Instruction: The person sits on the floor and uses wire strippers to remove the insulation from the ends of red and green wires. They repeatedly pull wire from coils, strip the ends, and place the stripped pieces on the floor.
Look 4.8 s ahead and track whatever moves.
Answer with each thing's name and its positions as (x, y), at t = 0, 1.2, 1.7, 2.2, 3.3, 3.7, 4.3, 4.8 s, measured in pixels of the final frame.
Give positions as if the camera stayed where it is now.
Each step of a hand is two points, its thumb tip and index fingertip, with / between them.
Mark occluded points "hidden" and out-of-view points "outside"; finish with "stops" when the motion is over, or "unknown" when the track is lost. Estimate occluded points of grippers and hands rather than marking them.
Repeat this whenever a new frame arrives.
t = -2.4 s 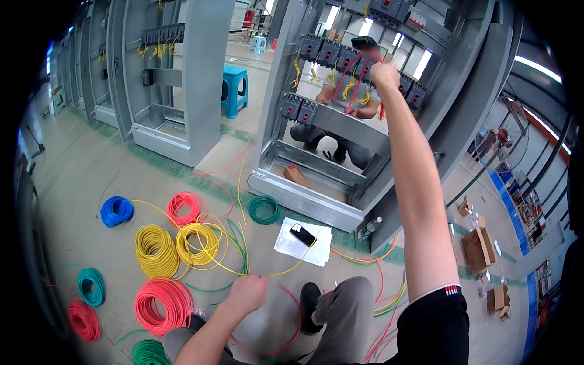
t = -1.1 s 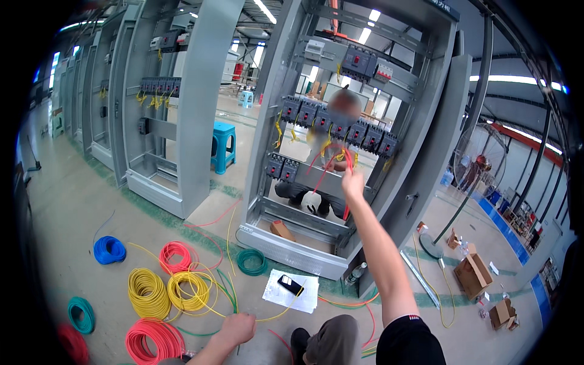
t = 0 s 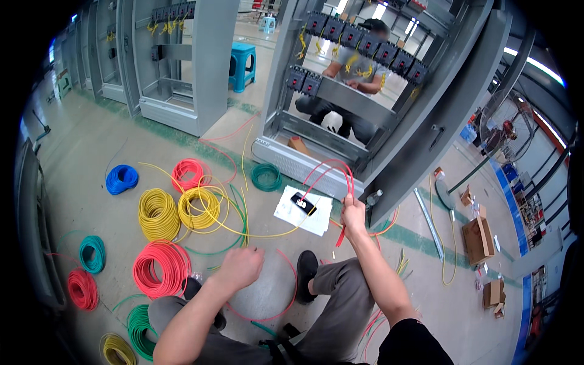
short red wire: (336, 162) (313, 164) (306, 164) (300, 166) (296, 169) (271, 192) (334, 242) (309, 256)
short red wire: (341, 170) (314, 173) (308, 173) (301, 176) (299, 175) (273, 189) (337, 236) (306, 248)
left hand: (260, 261)/(258, 257) (263, 268)/(259, 264) (264, 271)/(262, 264) (266, 272)/(262, 268) (258, 265)/(257, 259) (289, 274)/(289, 284) (278, 320)/(274, 320) (278, 293)/(276, 292)
right hand: (349, 193)/(340, 203) (325, 202)/(317, 214) (320, 201)/(312, 212) (311, 204)/(304, 215) (316, 202)/(308, 214) (296, 224)/(287, 235) (326, 184)/(320, 191) (309, 198)/(298, 208)

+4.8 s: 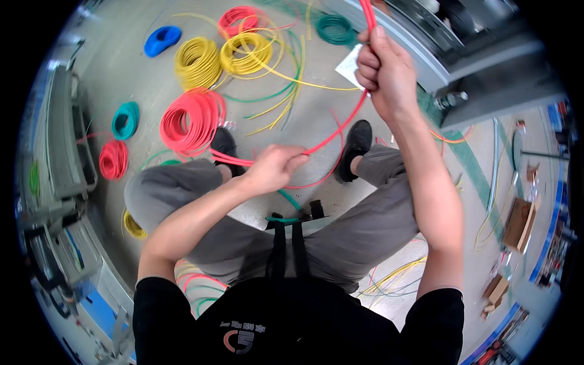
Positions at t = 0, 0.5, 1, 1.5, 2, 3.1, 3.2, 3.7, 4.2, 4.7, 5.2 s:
short red wire: (358, 108) (378, 100) (344, 46) (331, 59) (371, 94) (323, 179) (324, 177) (314, 179) stops
short red wire: (360, 103) (381, 94) (411, 90) (478, 200) (440, 197) (421, 166) (431, 163) (428, 92) (389, 112) (407, 98) (422, 88)
left hand: (306, 159)/(304, 156) (315, 156)/(313, 151) (299, 133)/(299, 130) (269, 117)/(271, 113) (297, 135)/(299, 130) (290, 191)/(288, 190) (294, 189)/(292, 189) (183, 78)/(183, 79) (246, 79)/(242, 81) (279, 29)/(278, 27) outside/(255, 2)
right hand: (380, 29)/(360, 39) (395, 46)/(378, 54) (435, 55)/(420, 58) (510, 198)/(504, 191) (456, 188)/(458, 191) (421, 161)/(423, 157) (430, 158)/(431, 154) (551, 120)/(550, 100) (454, 84)/(432, 68) (453, 77)/(438, 73) (409, 79)/(397, 76)

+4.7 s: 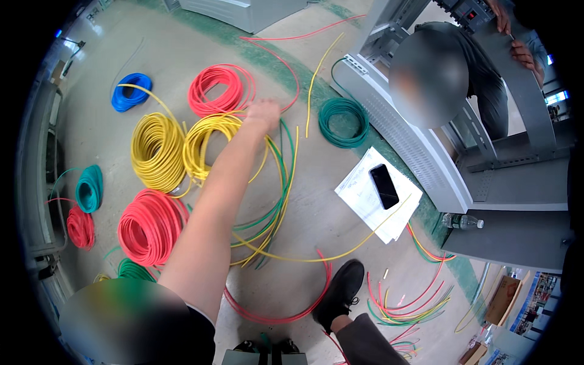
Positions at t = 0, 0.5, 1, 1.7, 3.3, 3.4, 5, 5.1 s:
long red wire: (260, 41) (260, 59) outside hidden (466, 63) (466, 66) (509, 67) (505, 57)
left hand: (269, 115)/(269, 110) (226, 110)/(211, 111) unknown

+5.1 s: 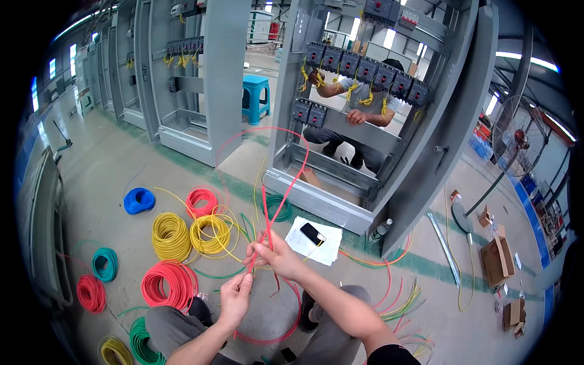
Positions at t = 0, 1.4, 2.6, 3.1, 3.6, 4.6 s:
short red wire: (270, 239) (294, 229) (312, 243) (294, 234) (303, 229) (300, 232)
long red wire: (303, 141) (308, 145) (311, 162) (283, 157) (295, 161) (314, 169)
left hand: (249, 277)/(254, 278) (253, 295)/(258, 299) (269, 307)/(271, 314) (256, 292)/(259, 298) (258, 286)/(260, 291) (255, 293)/(254, 295)
right hand: (257, 245)/(254, 241) (284, 219)/(277, 217) (325, 208)/(312, 205) (295, 218)/(287, 223) (299, 221)/(288, 235) (298, 221)/(293, 237)

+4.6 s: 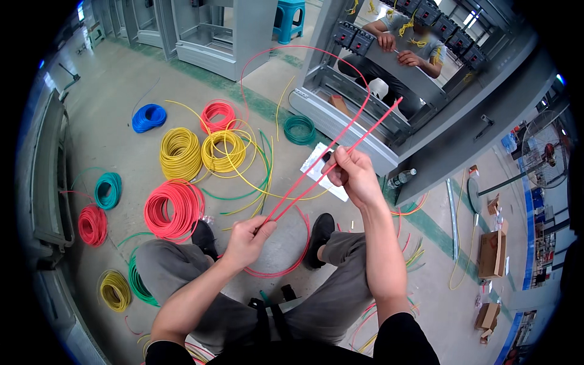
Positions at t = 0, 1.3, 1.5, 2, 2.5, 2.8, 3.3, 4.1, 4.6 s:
short red wire: (339, 160) (323, 141) (323, 143) (331, 154) (292, 189) (296, 188) (345, 175) (334, 183) (332, 180)
long red wire: (367, 91) (344, 80) (345, 72) (349, 102) (347, 102) (359, 109) (368, 126) (357, 138) (357, 134)
left hand: (273, 225)/(271, 228) (282, 210)/(284, 220) (282, 212)/(283, 222) (280, 213)/(279, 227) (277, 205)/(285, 213) (278, 210)/(284, 218) (281, 227)/(289, 233) (309, 238)/(315, 239) (306, 234)/(314, 234)
right hand: (341, 146)/(331, 164) (319, 162)/(315, 175) (336, 149)/(328, 160) (315, 162)/(310, 176) (299, 170)/(294, 187) (298, 173)/(294, 191) (374, 145)/(365, 153) (359, 135)/(349, 130) (352, 139)/(343, 134)

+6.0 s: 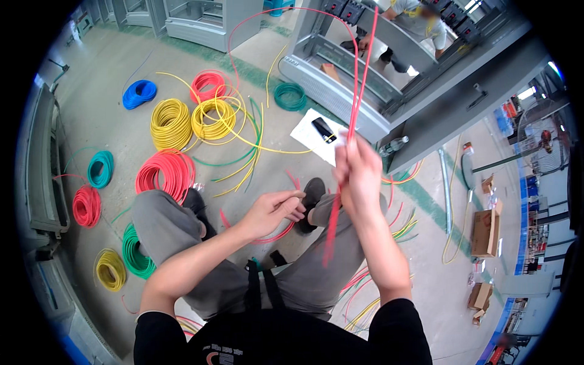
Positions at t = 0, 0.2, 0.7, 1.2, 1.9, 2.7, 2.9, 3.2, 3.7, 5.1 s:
short red wire: (351, 137) (337, 156) (318, 262) (309, 259) (331, 246) (324, 244) (330, 256) (341, 268) (357, 280) (378, 191)
long red wire: (356, 64) (316, 88) (307, 126) (297, 132) (330, 154) (313, 149) (310, 139) (307, 126) (303, 126) (303, 96)
green-handled wire cutters: (255, 263) (255, 263) (255, 263) (255, 263) (255, 263) (263, 257) (277, 220) (304, 217) (321, 234) (281, 181)
left hand: (296, 197)/(306, 195) (305, 177)/(326, 179) (307, 219)/(319, 216) (308, 227)/(318, 226) (263, 229)/(263, 229) (249, 249)/(255, 239) (262, 224)/(284, 203) (299, 227)/(320, 203) (318, 248)/(328, 235) (289, 177)/(283, 187)
right hand: (354, 141)/(341, 135) (346, 257)/(335, 249) (327, 308)/(320, 303) (332, 277)/(327, 259) (334, 208)/(323, 212) (326, 212)/(313, 215) (331, 220)/(317, 223) (342, 240)/(328, 243) (357, 245)/(343, 249) (396, 216)/(397, 203)

